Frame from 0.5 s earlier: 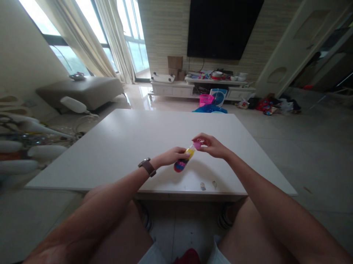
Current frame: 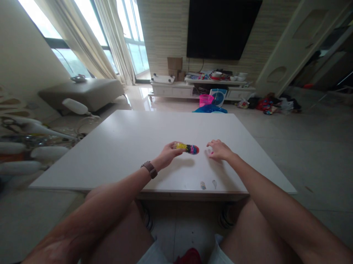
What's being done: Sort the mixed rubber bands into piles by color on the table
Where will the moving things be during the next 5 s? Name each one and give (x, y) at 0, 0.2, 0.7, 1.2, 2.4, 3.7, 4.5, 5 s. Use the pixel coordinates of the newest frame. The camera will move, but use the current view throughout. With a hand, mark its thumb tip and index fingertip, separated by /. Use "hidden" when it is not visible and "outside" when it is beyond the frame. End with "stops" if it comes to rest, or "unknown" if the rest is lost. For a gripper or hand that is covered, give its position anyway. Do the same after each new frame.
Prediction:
left hand: (186, 150)/(183, 146) (187, 150)/(183, 146) (187, 152)/(186, 146) (187, 152)/(186, 146) (185, 151)/(185, 143) (187, 150)/(188, 144) (171, 145)/(176, 139) (172, 145)/(177, 142)
right hand: (209, 156)/(206, 148) (192, 147)/(192, 141) (187, 146)/(188, 127) (189, 145)/(194, 123) (190, 145)/(193, 123) (185, 145)/(184, 133) (185, 147)/(185, 139) (186, 145)/(188, 137)

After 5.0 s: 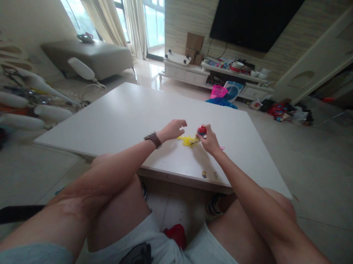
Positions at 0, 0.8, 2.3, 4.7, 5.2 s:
clear plastic bottle: (201, 133) (205, 128) (204, 129) (210, 131) (213, 124)
left hand: (182, 130)/(187, 127) (181, 134)/(185, 133) (190, 140)/(191, 131) unknown
right hand: (197, 133)/(201, 125) (199, 132)/(204, 124) (200, 128)/(209, 120) (208, 126)/(215, 128) (208, 122)/(218, 118)

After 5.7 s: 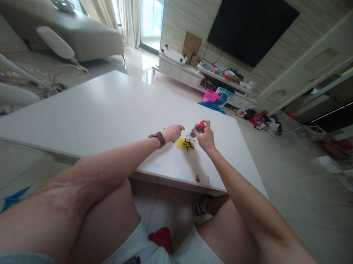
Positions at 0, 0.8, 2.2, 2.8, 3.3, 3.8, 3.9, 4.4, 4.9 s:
clear plastic bottle: (198, 129) (191, 124) (192, 124) (191, 125) (191, 124) (191, 122) (191, 122) (195, 133) (200, 127)
left hand: (182, 134)/(185, 132) (190, 131)/(189, 128) stops
right hand: (195, 128)/(202, 123) (189, 125)/(191, 108) (190, 126)/(193, 107) (193, 128)/(196, 108) (194, 127)/(195, 108) (196, 122)/(197, 111) (193, 124)/(194, 116) (193, 130)/(198, 127) (198, 126)/(202, 121)

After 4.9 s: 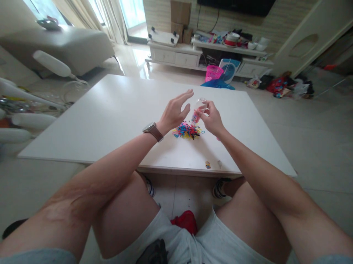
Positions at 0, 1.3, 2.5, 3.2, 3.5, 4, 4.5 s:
clear plastic bottle: (199, 110) (203, 110) (214, 109) (213, 108) (216, 115) (221, 121) (221, 118)
left hand: (189, 109)/(198, 97) (196, 117)/(199, 114) (191, 143)/(193, 123) (187, 134)/(188, 121) (192, 134)/(192, 129) (182, 126)/(184, 116) (172, 142)/(176, 119)
right hand: (195, 110)/(199, 103) (205, 103)/(209, 111) (211, 111)/(222, 102) (211, 110)/(216, 107) (211, 116)/(217, 112) (215, 123)/(221, 118) (200, 132)/(205, 120)

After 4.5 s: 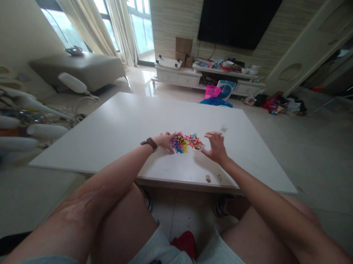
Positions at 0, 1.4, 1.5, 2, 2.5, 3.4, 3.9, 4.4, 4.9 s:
pile of mixed rubber bands: (185, 143) (149, 136) (149, 136) (150, 138) (152, 137) (143, 135) stops
yellow rubber band: hidden hidden hidden hidden hidden hidden hidden (145, 142) (171, 129)
left hand: (174, 155)/(178, 133) (133, 134)/(135, 134) (134, 134)/(135, 135) (140, 132)/(141, 133) (174, 152)/(179, 147) (136, 128)/(138, 127) (134, 136)/(137, 135) (141, 143)/(142, 143) (142, 142)/(146, 142)
right hand: (201, 146)/(205, 135) (184, 126)/(185, 125) (189, 132)/(190, 130) (146, 130)/(148, 126) (172, 127)/(171, 128) (148, 130)/(152, 127) (156, 127)/(157, 129) (147, 147)/(147, 148) (173, 129)/(172, 131)

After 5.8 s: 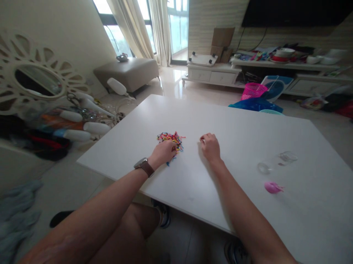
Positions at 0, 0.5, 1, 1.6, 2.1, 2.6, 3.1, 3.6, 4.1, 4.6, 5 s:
yellow rubber band: hidden hidden hidden (179, 147) (207, 139) (207, 136) stops
pink rubber band: hidden hidden hidden hidden hidden hidden hidden (167, 143) (174, 146) (197, 162) (202, 168)
left hand: (174, 151)/(175, 153) (174, 150)/(176, 152) (176, 151)/(178, 154) (164, 144)/(167, 145) (164, 152)/(166, 152) (165, 149)/(167, 151) (164, 146)/(166, 144) (168, 146)/(167, 144) (175, 149)/(174, 146) (174, 155)/(175, 155) (176, 153)/(178, 154)
right hand: (200, 141)/(199, 142) (204, 142)/(202, 140) (208, 147)/(207, 146) (178, 150)/(177, 152) (205, 138)/(204, 139) (171, 150)/(169, 152) (170, 148)/(170, 146) (167, 145)/(169, 145) (173, 147)/(175, 146) (197, 161)/(196, 160) (208, 166)/(207, 166)

